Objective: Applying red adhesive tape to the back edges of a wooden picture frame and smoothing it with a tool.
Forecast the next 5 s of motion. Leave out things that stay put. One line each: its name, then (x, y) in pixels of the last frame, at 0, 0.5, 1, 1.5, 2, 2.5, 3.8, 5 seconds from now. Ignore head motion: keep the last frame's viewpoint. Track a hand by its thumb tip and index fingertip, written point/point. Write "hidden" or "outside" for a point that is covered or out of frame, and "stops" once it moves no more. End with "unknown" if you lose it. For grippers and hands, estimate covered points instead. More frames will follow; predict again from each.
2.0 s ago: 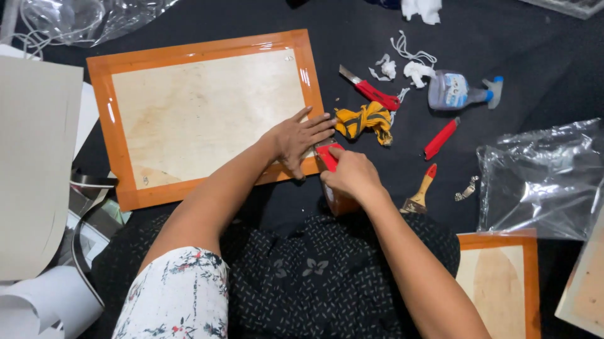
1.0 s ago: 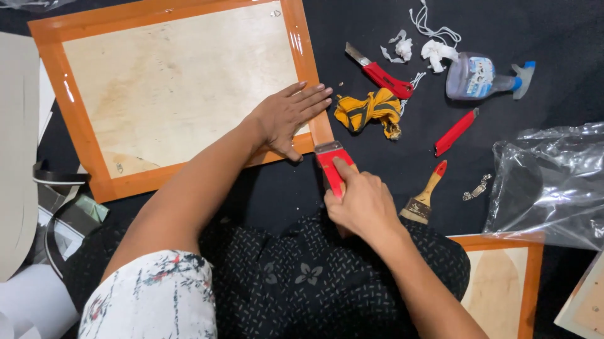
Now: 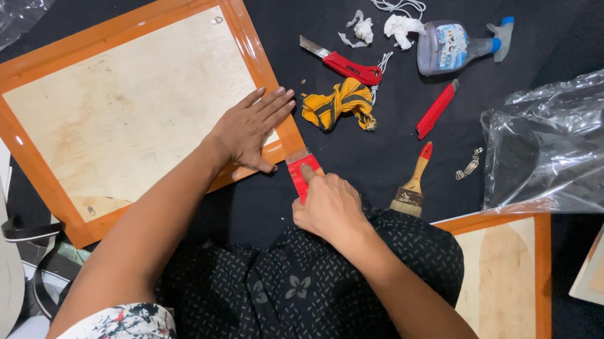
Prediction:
wooden picture frame with orange taped edges: (140, 113) (141, 113) (138, 117) (133, 116) (121, 112) (140, 117) (142, 105) (142, 109)
red tape dispenser with brown tape roll: (307, 182) (307, 184) (307, 188) (311, 196) (309, 194) (318, 188) (325, 198) (321, 196)
red utility knife with exposed blade: (345, 64) (345, 64) (345, 64) (345, 64) (328, 44) (492, 231) (315, 148) (429, 143)
left hand: (276, 171)/(294, 102) (303, 158)/(295, 101) (301, 153)/(294, 101) (305, 157)/(290, 95) (300, 168)/(284, 91) (307, 161)/(293, 87) (316, 173)/(287, 97) (311, 134)/(292, 94)
right hand: (306, 198)/(305, 170) (304, 202)/(306, 172) (300, 205)/(307, 175) (310, 152)/(323, 127) (340, 55)/(347, 47) (497, 258)/(487, 228) (320, 146)/(316, 142) (307, 207)/(334, 169)

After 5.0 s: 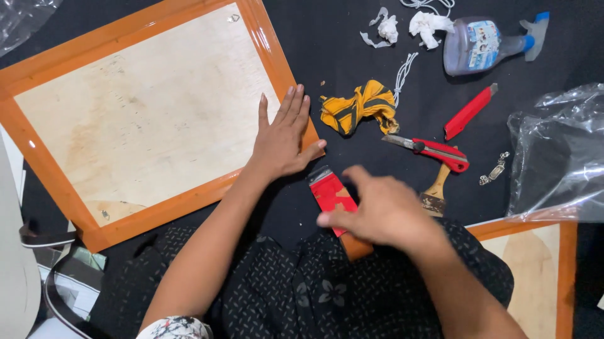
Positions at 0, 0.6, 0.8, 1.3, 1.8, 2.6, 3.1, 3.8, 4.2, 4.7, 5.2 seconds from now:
wooden picture frame with orange taped edges: (153, 113) (163, 116) (165, 129) (140, 127) (139, 136) (144, 141) (143, 139) (137, 132) (140, 130) (153, 125) (159, 122)
red tape dispenser with brown tape roll: (339, 209) (354, 112) (357, 70) (341, 5) outside stops
yellow cloth with dark stripes: (360, 109) (360, 109) (360, 109) (360, 109) (360, 109) (360, 109) (360, 109) (289, 135) (248, 47) (260, 46) (252, 6)
left hand: (327, 142)/(307, 98) (308, 156)/(293, 115) (298, 196)/(284, 152) (299, 170)/(288, 133) (304, 175)/(289, 128) (300, 178)/(292, 129) (303, 177)/(295, 127) (334, 211)/(321, 165) (340, 209)/(328, 152) (341, 197)/(334, 145) (344, 198)/(340, 146)
right hand: (325, 222)/(351, 179) (374, 120)/(376, 95) (373, 80)/(381, 60) (366, 6)/outside (346, 173)/(331, 135) (341, 194)/(308, 161) (361, 129)/(352, 109) (302, 158)/(307, 119) (259, 69)/(267, 24) (279, 62)/(270, 31) (273, 11)/outside

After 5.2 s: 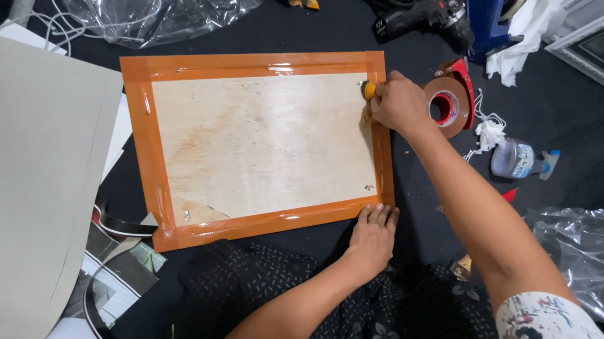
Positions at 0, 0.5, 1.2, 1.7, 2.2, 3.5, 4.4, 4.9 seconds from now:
wooden picture frame with orange taped edges: (263, 147) (269, 155) (272, 149) (271, 148) (253, 158) (247, 151) (256, 157) (250, 160)
yellow cloth with dark stripes: (372, 92) (375, 69) (369, 116) (364, 109) (350, 70) (144, 46) (193, 234) (342, 202)
left hand: (388, 255)/(396, 210) (402, 252)/(394, 207) (395, 250)/(392, 210) (392, 248)/(388, 224) (200, 255)/(131, 232) (210, 250)/(135, 230) (211, 249)/(138, 230) (216, 251)/(128, 238)
right hand: (378, 99)/(375, 91) (382, 83)/(379, 67) (376, 89)/(369, 56) (369, 83)/(392, 77) (330, 76)/(348, 57) (152, 60)/(146, 47) (192, 255)/(193, 248) (341, 212)/(339, 210)

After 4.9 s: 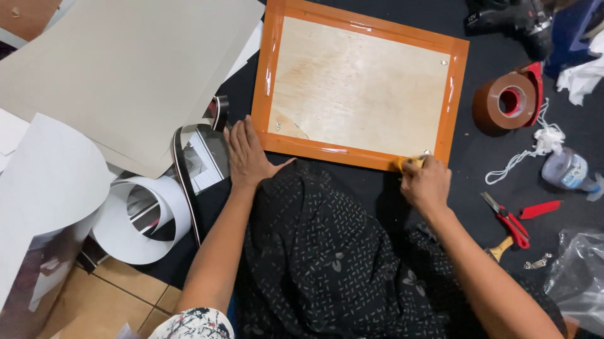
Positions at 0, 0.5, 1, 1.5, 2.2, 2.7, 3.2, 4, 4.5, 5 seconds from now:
wooden picture frame with orange taped edges: (359, 87) (363, 90) (362, 89) (361, 90) (363, 89) (368, 87) (357, 91) (359, 83) (366, 92) (368, 99)
yellow cloth with dark stripes: (408, 164) (277, 149) (429, 160) (419, 172) (450, 174) (374, 186) (265, 137) (260, 66) outside outside
left hand: (299, 160)/(251, 117) (286, 159)/(256, 118) (294, 160)/(260, 117) (287, 145)/(260, 115) (291, 143)/(264, 115) (303, 158)/(257, 116) (265, 137)/(246, 118) (295, 161)/(254, 117) stops
right hand: (405, 172)/(403, 170) (279, 157)/(285, 155) (426, 169)/(426, 164) (416, 179)/(419, 172) (446, 180)/(446, 176) (376, 189)/(373, 183) (272, 152)/(272, 151) (264, 85)/(261, 78) (274, 14)/(274, 16) (282, 24)/(293, 0)

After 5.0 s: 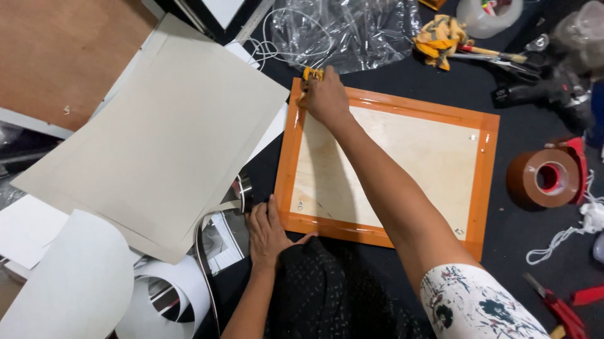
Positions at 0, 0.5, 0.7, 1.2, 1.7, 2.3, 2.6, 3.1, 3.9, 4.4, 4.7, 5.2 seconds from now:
wooden picture frame with orange taped edges: (387, 171) (376, 171) (376, 169) (376, 164) (382, 158) (381, 160) (365, 146) (381, 160) (359, 157) (380, 167) (374, 163) (391, 170)
yellow cloth with dark stripes: (311, 79) (434, 116) (494, 129) (461, 267) (314, 216) (472, 266) (542, 307) (542, 307) (542, 307) (542, 307) (542, 307) (550, 312)
left hand: (312, 234)/(273, 194) (313, 233)/(275, 196) (312, 233)/(275, 197) (313, 230)/(275, 195) (314, 224)/(277, 192) (299, 214)/(279, 190) (287, 189)/(266, 181) (350, 160)/(301, 166) (328, 143)/(290, 144) (429, 244)/(403, 201) (397, 262)/(392, 209) (282, 235)/(266, 226)
right hand: (301, 102)/(310, 81) (427, 127)/(432, 112) (487, 141)/(491, 125) (464, 277)/(463, 265) (319, 216)/(311, 200) (473, 276)/(477, 266) (500, 254)/(495, 238) (500, 240)/(505, 225) (534, 231)/(537, 226) (551, 239)/(567, 237) (530, 246)/(549, 237) (543, 290)/(541, 280)

